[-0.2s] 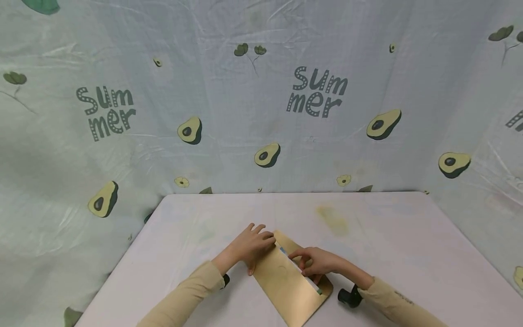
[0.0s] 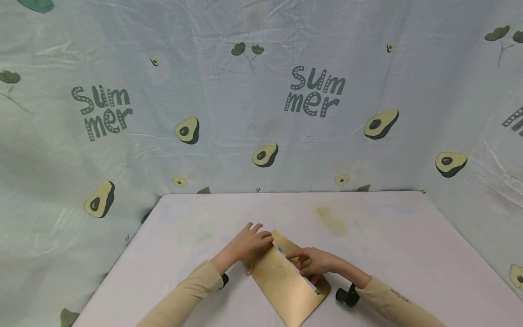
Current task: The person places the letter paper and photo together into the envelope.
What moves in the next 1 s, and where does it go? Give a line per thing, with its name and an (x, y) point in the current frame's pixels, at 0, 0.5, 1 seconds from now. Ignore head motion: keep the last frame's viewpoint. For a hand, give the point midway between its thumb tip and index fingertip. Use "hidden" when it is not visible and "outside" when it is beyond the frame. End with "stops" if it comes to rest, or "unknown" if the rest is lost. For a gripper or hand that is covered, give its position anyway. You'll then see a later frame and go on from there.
right hand: (290, 265) (288, 267) (300, 270)

